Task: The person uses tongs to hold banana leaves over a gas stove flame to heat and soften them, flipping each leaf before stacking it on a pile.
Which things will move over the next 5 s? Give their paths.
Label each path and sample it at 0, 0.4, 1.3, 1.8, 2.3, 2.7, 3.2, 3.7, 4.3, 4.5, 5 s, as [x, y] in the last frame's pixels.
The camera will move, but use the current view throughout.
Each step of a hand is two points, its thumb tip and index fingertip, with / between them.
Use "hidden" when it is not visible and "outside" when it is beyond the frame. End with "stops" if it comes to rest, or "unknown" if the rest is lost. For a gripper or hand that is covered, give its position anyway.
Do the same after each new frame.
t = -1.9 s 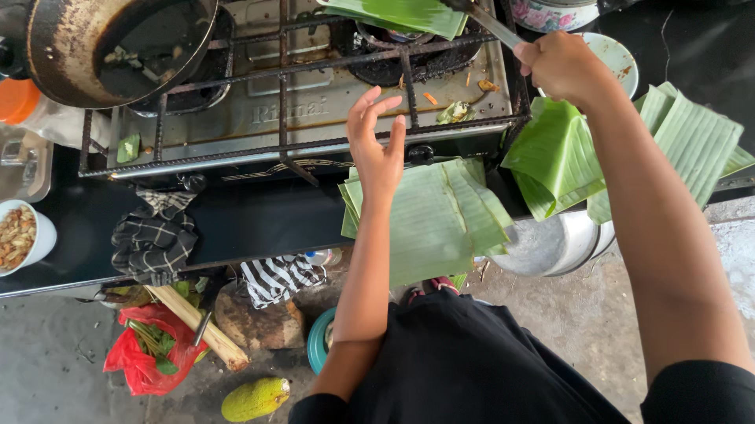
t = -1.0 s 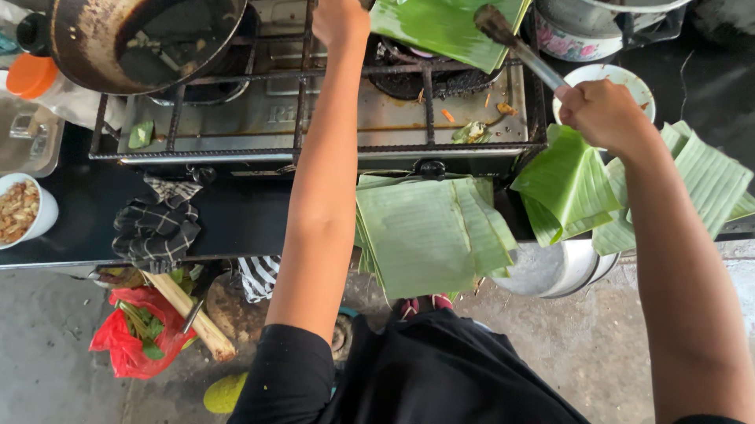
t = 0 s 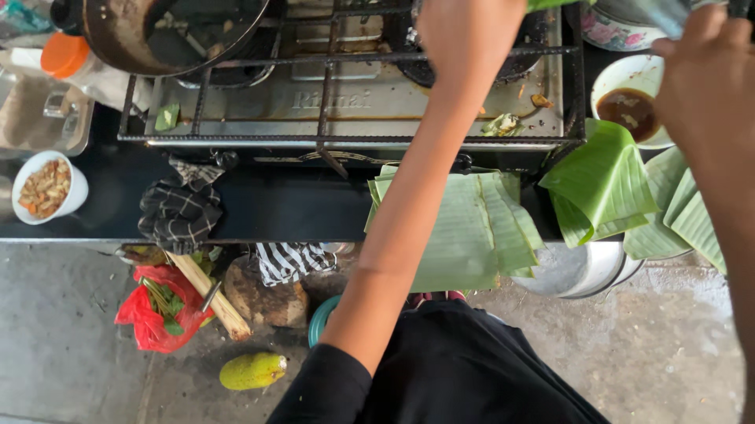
metal tongs: [667, 15] [509, 36] [490, 45] [487, 47] [580, 12] [617, 126] [626, 132] outside outside outside outside
glossy banana leaf sheets: [550, 4] [479, 20] [472, 16] [474, 16] outside [498, 29] [526, 41] [675, 134] outside outside outside
left hand: outside [439, 49]/[424, 52] [431, 65]/[416, 65] [431, 65]/[418, 67] outside [628, 31]/[641, 19] [630, 58]/[643, 46] [605, 86]/[597, 73] [578, 259]/[574, 226] [598, 253]/[590, 233] [542, 202]/[512, 200]
right hand: [654, 45]/[707, 44] [564, 71]/[585, 75] [543, 84]/[552, 80] [536, 84]/[545, 82] [591, 50]/[601, 69] [616, 113]/[606, 140] [635, 146]/[629, 163] outside outside outside outside

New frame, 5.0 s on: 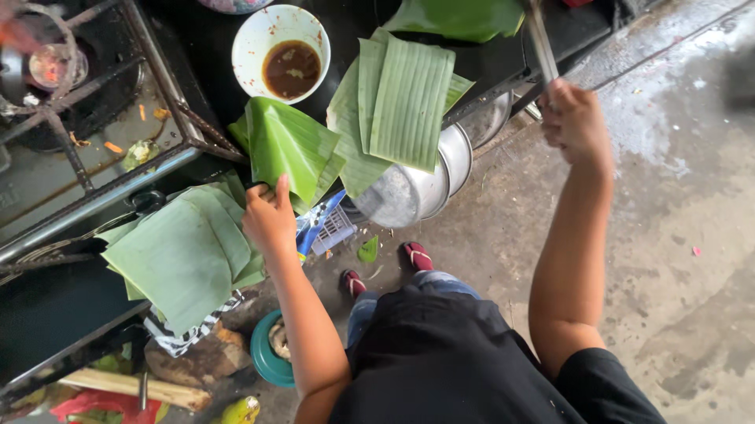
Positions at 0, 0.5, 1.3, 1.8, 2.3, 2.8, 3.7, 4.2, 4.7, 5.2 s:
metal tongs: [541, 44] [563, 50] [479, 69] [441, 77] [531, 68] [617, 101] [517, 122] [499, 119] [516, 100] [218, 94]
glossy banana leaf sheets: [455, 16] [494, 20] [548, 11] [548, 11] [548, 11] [548, 11] [548, 11] [548, 11] [548, 11] hidden
folded bright green banana leaf: [289, 147] [289, 147] [289, 147] [295, 141] [292, 72] [472, 8] outside stops
rectangular banana leaf sheets: [407, 100] [407, 100] [407, 100] [407, 100] [407, 100] [407, 100] [426, 48] [428, 45] [438, 44] outside
left hand: [285, 178]/[270, 190] [295, 174]/[258, 183] [331, 162]/[285, 165] [310, 175]/[315, 165] [245, 67]/[225, 43] [495, 46]/[505, 0] [422, 101]/[416, 90] [449, 95]/[437, 81] [413, 116]/[385, 93] [196, 227]/[150, 223]
right hand: [558, 77]/[546, 101] [576, 89]/[569, 112] [506, 127]/[510, 130] [472, 135]/[484, 146] [540, 133]/[544, 146] [602, 173]/[595, 183] [557, 174]/[540, 176] [529, 171]/[522, 174] [556, 162]/[541, 168] [267, 106]/[275, 129]

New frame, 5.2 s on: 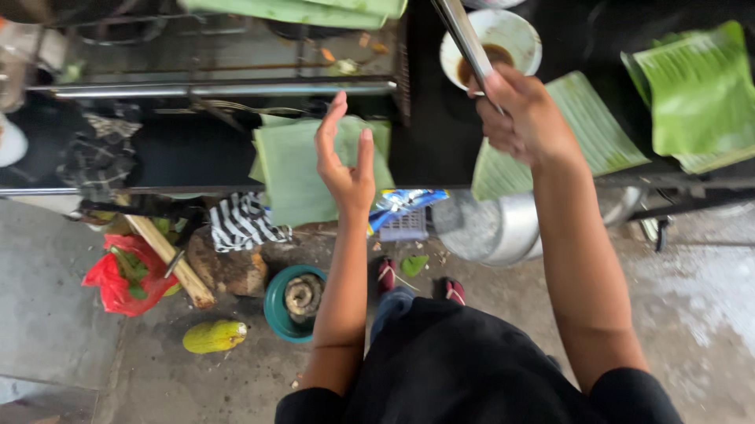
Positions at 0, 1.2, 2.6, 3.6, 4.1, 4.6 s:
metal tongs: [467, 47] outside [413, 5] [405, 1] stops
rectangular banana leaf sheets: [301, 9] outside outside outside stops
left hand: [368, 131]/[345, 106] [299, 64]/[290, 44] [298, 58]/[290, 43] [304, 57]/[298, 44] stops
right hand: [494, 78]/[481, 99] outside/[460, 27] [436, 38]/[447, 48] [422, 30]/[439, 38] stops

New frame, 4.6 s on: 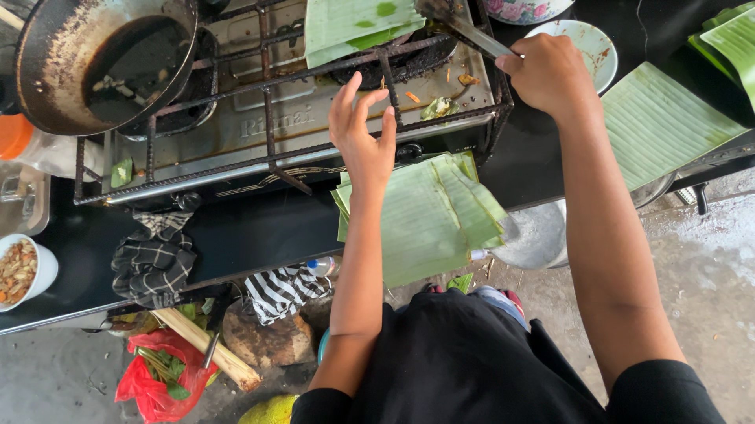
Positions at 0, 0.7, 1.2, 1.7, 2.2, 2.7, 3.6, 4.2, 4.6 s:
metal tongs: [474, 34] [502, 25] [522, 31] [525, 29] [476, 37] [420, 46] [424, 54] [461, 27] [581, 25]
rectangular banana leaf sheets: [361, 26] [381, 22] [405, 16] [408, 16] [389, 18] [366, 20] [371, 25] [393, 19] [327, 35]
left hand: [390, 108]/[384, 96] [393, 109]/[388, 96] [405, 109]/[400, 95] [405, 109]/[400, 94] [401, 111]/[395, 97] [371, 116]/[367, 103] [385, 117]/[380, 103] [383, 114]/[379, 100] [378, 116]/[378, 103]
right hand: [499, 59]/[514, 63] [527, 52]/[538, 60] [547, 57]/[552, 59] [552, 56]/[556, 57] [600, 11]/[605, 15] [479, 70]/[476, 45] [485, 84]/[484, 61] [510, 54]/[512, 31] [565, 43]/[569, 23]

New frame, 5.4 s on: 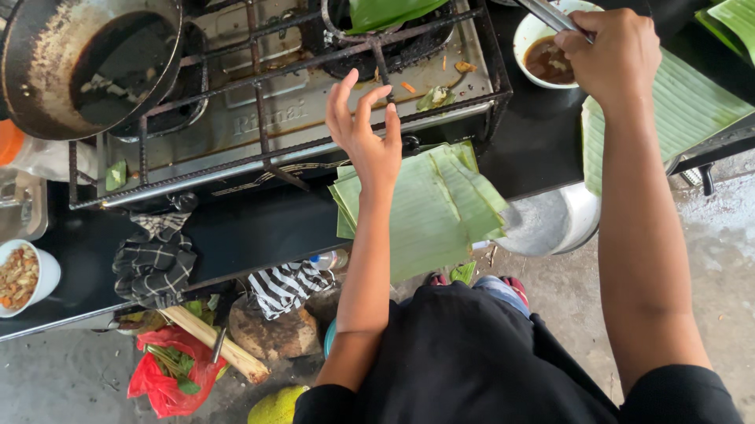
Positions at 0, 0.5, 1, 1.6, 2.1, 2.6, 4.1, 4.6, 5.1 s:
metal tongs: [547, 14] [551, 12] [559, 12] [733, 120] outside [732, 172] [695, 95] [538, 97] outside
rectangular banana leaf sheets: [394, 12] [399, 7] [405, 9] [581, 43] [715, 68] [692, 47] stops
left hand: [391, 108]/[388, 93] [402, 106]/[399, 92] [400, 108]/[398, 96] [530, 151]/[535, 136] [663, 171]/[676, 152] [682, 188]/[694, 166] unknown
right hand: [564, 41]/[575, 14] [571, 42]/[584, 19] [583, 42]/[594, 19] [742, 183]/outside outside/[754, 191] [729, 213]/[747, 208] [711, 189]/[716, 165] [586, 155]/[587, 134] [499, 2]/[506, 22]

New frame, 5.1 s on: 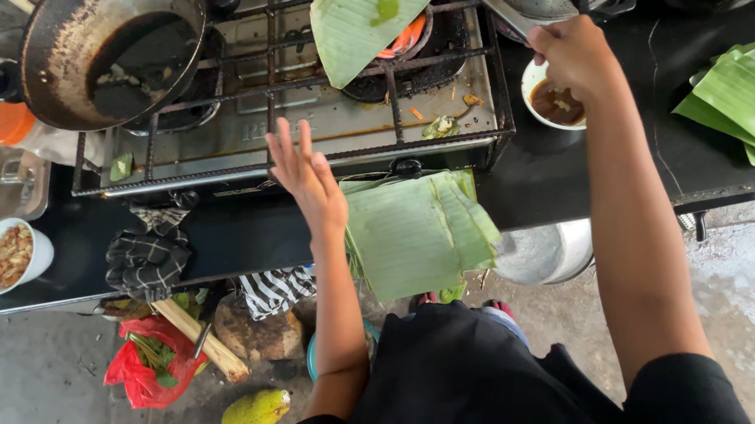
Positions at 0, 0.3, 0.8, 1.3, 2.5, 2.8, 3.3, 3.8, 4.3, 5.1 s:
metal tongs: [512, 18] [502, 9] [480, 24] [532, 34] [450, 47] [424, 51] [418, 56] [416, 58] [404, 49] [483, 38]
tapered pale banana leaf: [363, 31] [363, 31] [355, 39] [382, 41] [365, 33] [359, 31] [364, 43] [374, 39] [355, 39] [334, 53]
left hand: [315, 154]/[306, 121] [327, 146]/[322, 114] [346, 117]/[340, 88] [358, 120]/[354, 92] [353, 125]/[350, 98] [342, 128]/[337, 102] [349, 128]/[345, 104] [347, 129]/[344, 105] [349, 131]/[344, 107] [345, 151]/[345, 131]
right hand: [534, 35]/[538, 55] [526, 26]/[531, 42] [505, 35]/[505, 46] [547, 45]/[549, 41] unknown

